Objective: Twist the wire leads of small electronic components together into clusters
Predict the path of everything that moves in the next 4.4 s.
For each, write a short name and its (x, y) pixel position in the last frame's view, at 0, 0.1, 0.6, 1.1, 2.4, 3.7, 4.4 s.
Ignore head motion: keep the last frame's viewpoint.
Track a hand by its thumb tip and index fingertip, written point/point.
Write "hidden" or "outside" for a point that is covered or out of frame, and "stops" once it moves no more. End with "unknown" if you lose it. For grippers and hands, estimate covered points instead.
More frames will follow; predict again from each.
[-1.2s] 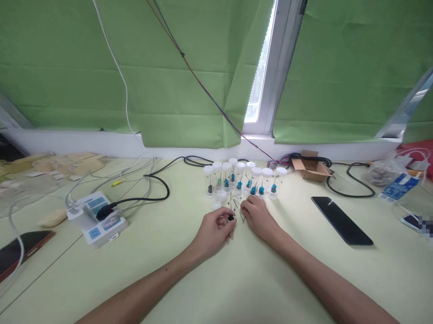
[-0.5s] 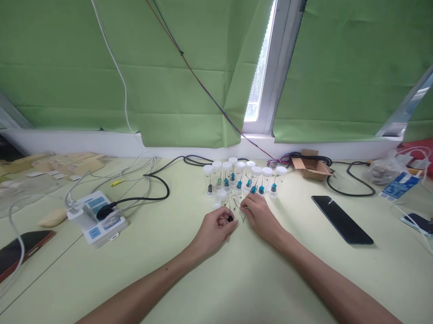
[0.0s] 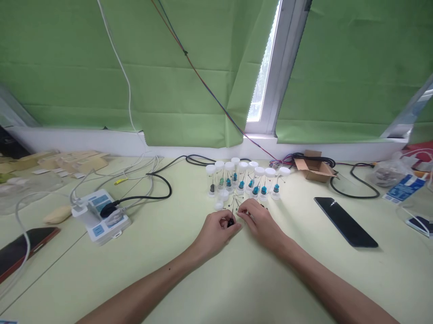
left hand: (241, 224)/(235, 229) (240, 225)/(236, 230) (242, 221)/(239, 224) (244, 223)/(244, 222) (247, 224)/(247, 225) (239, 212)/(241, 221) (238, 211)/(239, 222)

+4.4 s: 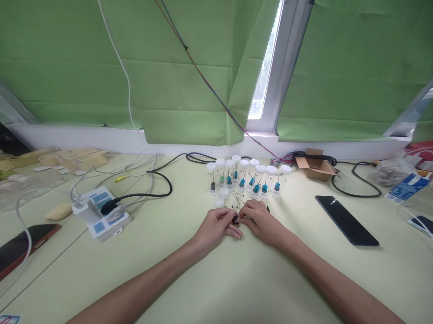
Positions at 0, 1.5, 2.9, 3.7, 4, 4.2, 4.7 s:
thin silver wire lead: (239, 217) (244, 207) (237, 214) hidden hidden hidden (238, 215)
right hand: (243, 218)/(240, 221) (249, 197)/(251, 204) (239, 215)/(242, 218) (238, 222)/(240, 223) (237, 223)/(239, 225) (238, 221)/(239, 223) (240, 214)/(242, 217)

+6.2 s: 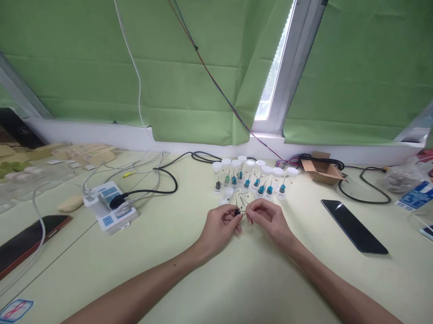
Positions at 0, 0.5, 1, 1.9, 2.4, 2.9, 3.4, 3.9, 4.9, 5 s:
left hand: (244, 215)/(243, 215) (241, 214)/(240, 212) (240, 214)/(241, 210) (241, 215)/(243, 209) (241, 213)/(242, 213) (241, 213)/(242, 215) (240, 214)/(242, 212) (240, 213)/(241, 213) (239, 208)/(238, 209) (239, 209)/(238, 208)
right hand: (250, 211)/(250, 214) (253, 205)/(252, 209) (256, 203)/(256, 207) (256, 201)/(255, 205) (256, 201)/(255, 205) (254, 202)/(253, 204) (252, 202)/(252, 212) (251, 203)/(254, 218) (249, 205)/(248, 209) (250, 205)/(249, 212)

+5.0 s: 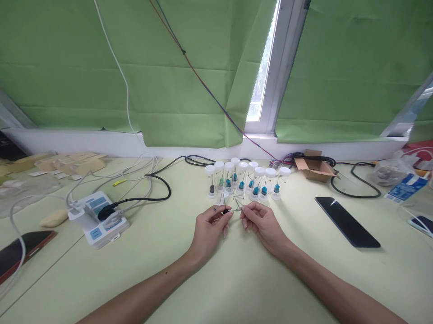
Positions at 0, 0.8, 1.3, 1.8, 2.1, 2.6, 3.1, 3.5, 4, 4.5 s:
right hand: (244, 208)/(244, 215) (246, 204)/(247, 216) (243, 209)/(244, 209) (243, 206)/(248, 218) (244, 207)/(250, 221) (242, 209)/(242, 210) (243, 209)/(243, 214) (245, 206)/(247, 216) (245, 205)/(247, 211) (245, 207)/(243, 206)

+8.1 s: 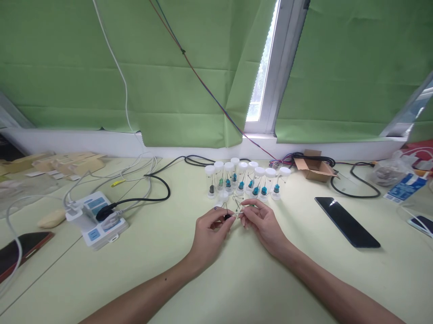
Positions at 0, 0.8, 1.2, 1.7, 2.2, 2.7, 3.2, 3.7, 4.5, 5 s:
right hand: (244, 209)/(243, 205) (244, 208)/(246, 215) (244, 208)/(246, 218) (243, 209)/(250, 222) (244, 207)/(243, 214) (243, 208)/(244, 218) (244, 205)/(247, 218) (244, 205)/(249, 221) (242, 208)/(243, 210) (243, 205)/(247, 217)

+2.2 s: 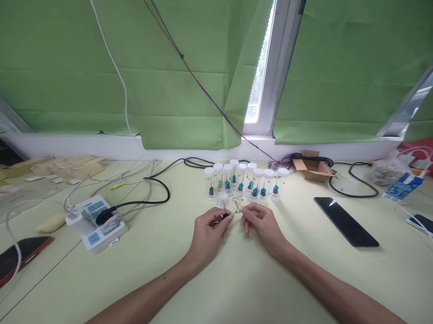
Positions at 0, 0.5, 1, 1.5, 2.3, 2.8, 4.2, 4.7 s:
right hand: (243, 208)/(243, 215) (242, 209)/(244, 219) (244, 206)/(247, 219) (244, 206)/(249, 222) (241, 209)/(243, 211) (243, 206)/(247, 218) (241, 212)/(240, 211) (242, 209)/(245, 219)

